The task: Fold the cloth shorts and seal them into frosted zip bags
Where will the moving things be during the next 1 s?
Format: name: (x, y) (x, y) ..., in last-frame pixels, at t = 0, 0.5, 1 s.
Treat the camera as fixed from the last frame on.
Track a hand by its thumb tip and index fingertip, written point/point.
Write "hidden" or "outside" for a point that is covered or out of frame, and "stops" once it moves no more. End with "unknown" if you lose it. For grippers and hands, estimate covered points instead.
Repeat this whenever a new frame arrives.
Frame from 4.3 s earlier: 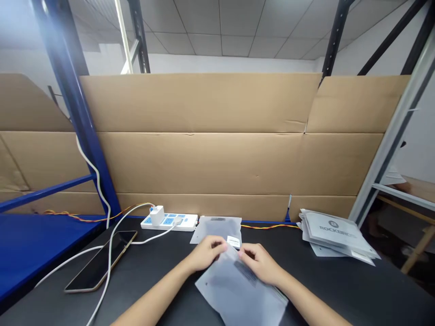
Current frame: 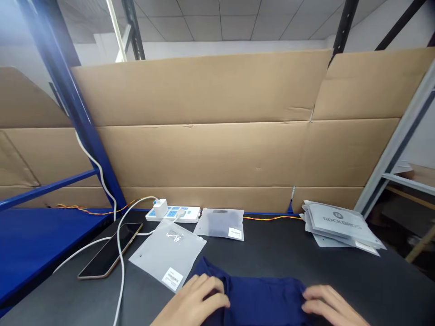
navy blue cloth shorts: (255, 299) (246, 285) (247, 285)
left hand: outside/(230, 314) (223, 249)/(222, 250) (219, 237)/(218, 241)

